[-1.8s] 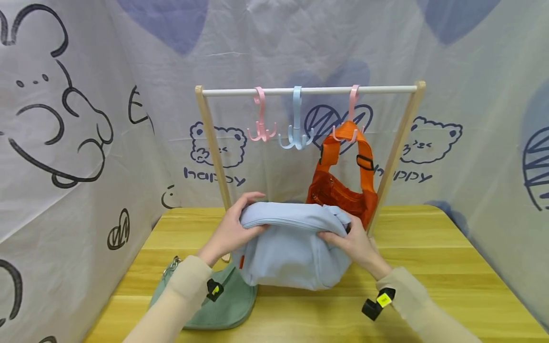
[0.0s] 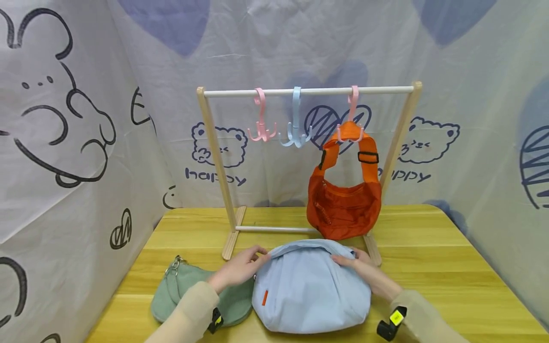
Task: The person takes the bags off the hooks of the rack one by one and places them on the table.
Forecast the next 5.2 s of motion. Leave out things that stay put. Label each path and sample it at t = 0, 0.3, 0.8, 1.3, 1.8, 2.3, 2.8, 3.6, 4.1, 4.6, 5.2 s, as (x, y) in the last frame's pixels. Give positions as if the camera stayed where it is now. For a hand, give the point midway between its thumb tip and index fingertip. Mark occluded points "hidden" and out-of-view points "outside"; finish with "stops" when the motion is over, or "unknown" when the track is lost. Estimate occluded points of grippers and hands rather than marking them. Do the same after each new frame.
orange waist bag: (344, 206) (344, 206) (344, 206) (344, 206) (344, 206) (344, 206) (344, 206) (342, 204) (344, 208) (342, 210) (337, 215)
left hand: (268, 252) (263, 257) (257, 269) (253, 273) (251, 260) (266, 234) (286, 207) (320, 166) (325, 151) (329, 150) (336, 156)
right hand: (329, 248) (337, 248) (340, 249) (337, 253) (344, 244) (362, 216) (368, 178) (369, 126) (359, 127) (352, 134) (351, 133)

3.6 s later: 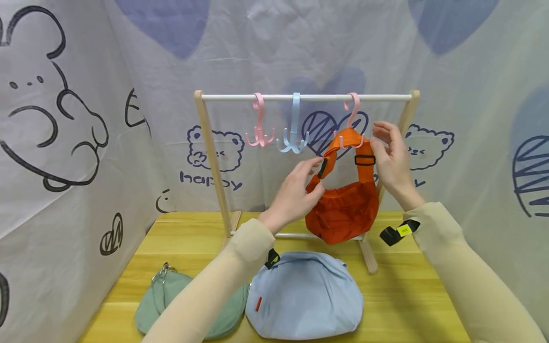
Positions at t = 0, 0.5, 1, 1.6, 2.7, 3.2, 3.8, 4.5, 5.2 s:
orange waist bag: (342, 212) (341, 216) (339, 218) (334, 224) (327, 224) (326, 217) (319, 210) (322, 207) (330, 216)
left hand: (318, 171) (323, 156) (328, 156) (334, 161) (325, 152) (324, 141) (331, 127) (340, 131) (330, 141)
right hand: (367, 133) (357, 133) (351, 140) (350, 139) (349, 137) (350, 137) (348, 136) (344, 138) (342, 138)

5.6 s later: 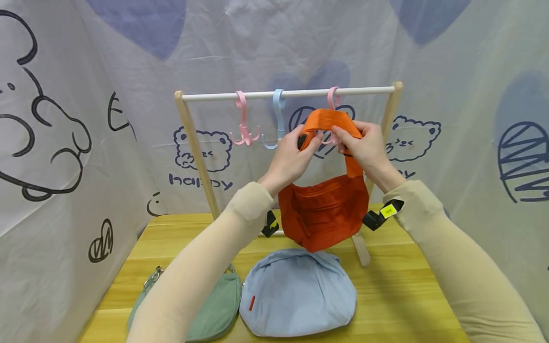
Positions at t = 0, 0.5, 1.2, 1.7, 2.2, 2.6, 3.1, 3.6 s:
orange waist bag: (323, 211) (328, 212) (333, 208) (328, 211) (322, 224) (317, 227) (322, 237) (327, 242)
left hand: (315, 138) (316, 141) (312, 139) (314, 134) (317, 140) (319, 148) (321, 157) (319, 173)
right hand: (329, 134) (330, 134) (330, 130) (333, 133) (334, 165) (334, 194) (337, 213) (355, 214)

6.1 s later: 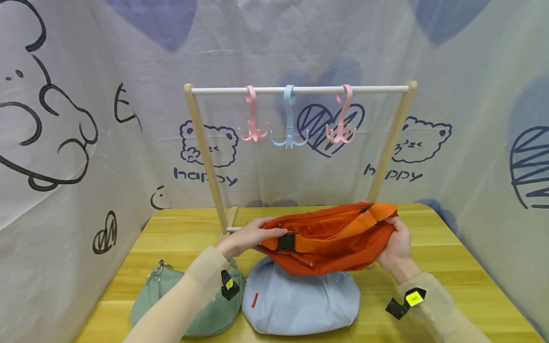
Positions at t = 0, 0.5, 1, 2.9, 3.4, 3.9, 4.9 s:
orange waist bag: (327, 239) (326, 249) (328, 254) hidden hidden (405, 281) (399, 281)
left hand: (284, 226) (288, 237) (286, 239) (330, 268) (336, 295) unknown

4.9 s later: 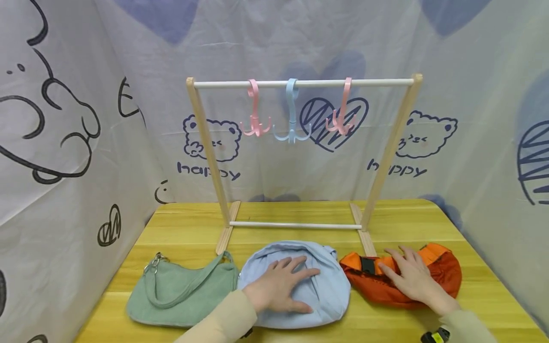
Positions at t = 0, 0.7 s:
orange waist bag: (401, 276) (410, 284)
left hand: (313, 282) (319, 292)
right hand: (374, 252) (378, 263)

